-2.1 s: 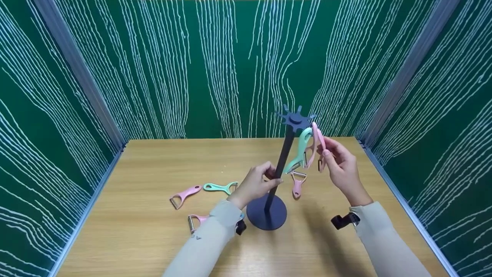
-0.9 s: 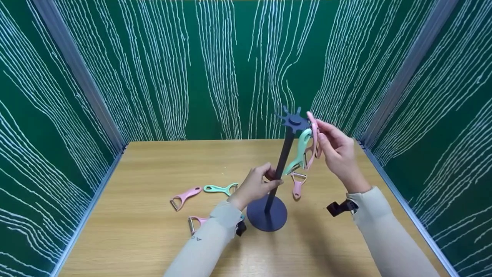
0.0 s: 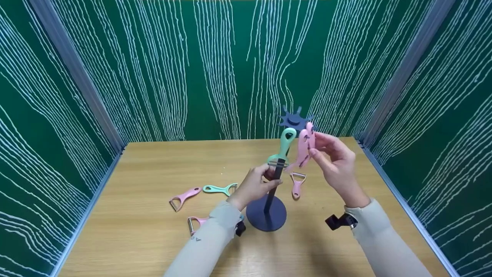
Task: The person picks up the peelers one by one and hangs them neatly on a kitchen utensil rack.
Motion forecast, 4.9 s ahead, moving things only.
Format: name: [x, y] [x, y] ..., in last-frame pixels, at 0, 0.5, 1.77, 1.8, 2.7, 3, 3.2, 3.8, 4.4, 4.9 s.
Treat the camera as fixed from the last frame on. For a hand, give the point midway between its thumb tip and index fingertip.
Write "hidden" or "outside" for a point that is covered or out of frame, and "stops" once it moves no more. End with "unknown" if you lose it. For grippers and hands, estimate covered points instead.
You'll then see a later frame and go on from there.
right hand: [322, 140] [319, 144] [320, 163] [319, 164] [304, 178] [303, 183] [303, 185] [302, 189] stops

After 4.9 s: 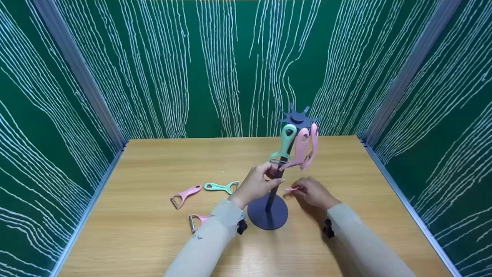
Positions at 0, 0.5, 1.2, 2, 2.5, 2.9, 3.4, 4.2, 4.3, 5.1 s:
pink peeler: [294, 189] [296, 182] [306, 172] [312, 169] [312, 163] [319, 154] [328, 141] [329, 124] [327, 123] [319, 128]
right hand: [302, 190] [304, 183] [312, 173] [313, 168] [316, 159] [324, 149] [334, 134] [336, 117] [335, 117] [328, 122]

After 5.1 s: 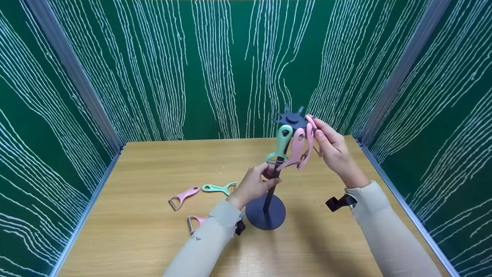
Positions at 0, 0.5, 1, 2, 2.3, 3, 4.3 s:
left hand: [289, 176] [289, 175] [290, 175] [264, 170] [255, 175] [245, 205] [235, 217]
right hand: [323, 122] [319, 121] [320, 132] [297, 172] [289, 176] [280, 178] [280, 179]

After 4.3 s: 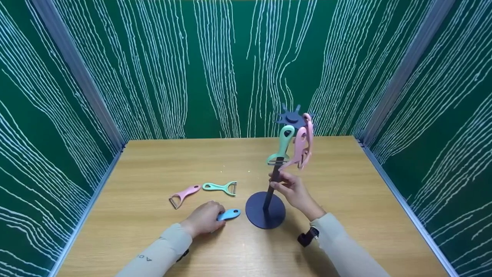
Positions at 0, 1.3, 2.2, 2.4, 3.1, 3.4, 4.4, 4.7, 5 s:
blue peeler: [225, 216] [226, 173] [227, 143] [229, 139] [236, 132] [244, 132] [263, 131] [266, 133] [269, 135]
left hand: [235, 216] [235, 174] [238, 146] [239, 142] [247, 135] [255, 135] [273, 135] [275, 137] [278, 139]

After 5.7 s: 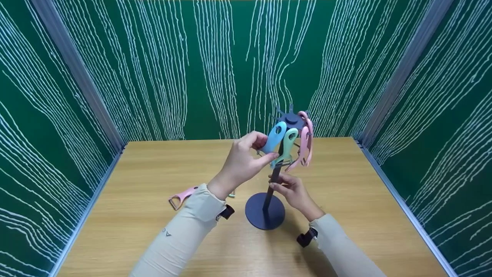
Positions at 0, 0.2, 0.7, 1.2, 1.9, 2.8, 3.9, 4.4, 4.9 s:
left hand: [283, 147] [284, 148] [277, 149] [259, 157] [241, 176] [224, 198] [212, 216] [214, 216] [216, 214]

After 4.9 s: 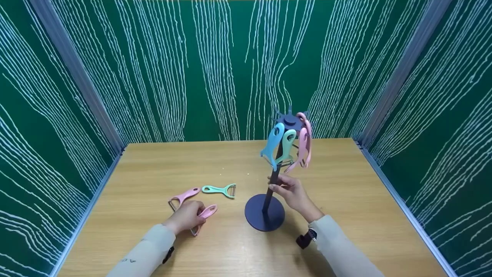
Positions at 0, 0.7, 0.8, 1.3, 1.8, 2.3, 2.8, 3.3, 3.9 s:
pink peeler: [204, 215] [209, 206] [209, 206] [211, 201] [214, 196] [220, 181] [227, 159] [237, 144] [245, 132]
left hand: [215, 216] [219, 206] [221, 205] [221, 200] [225, 196] [231, 180] [238, 159] [246, 144] [254, 131]

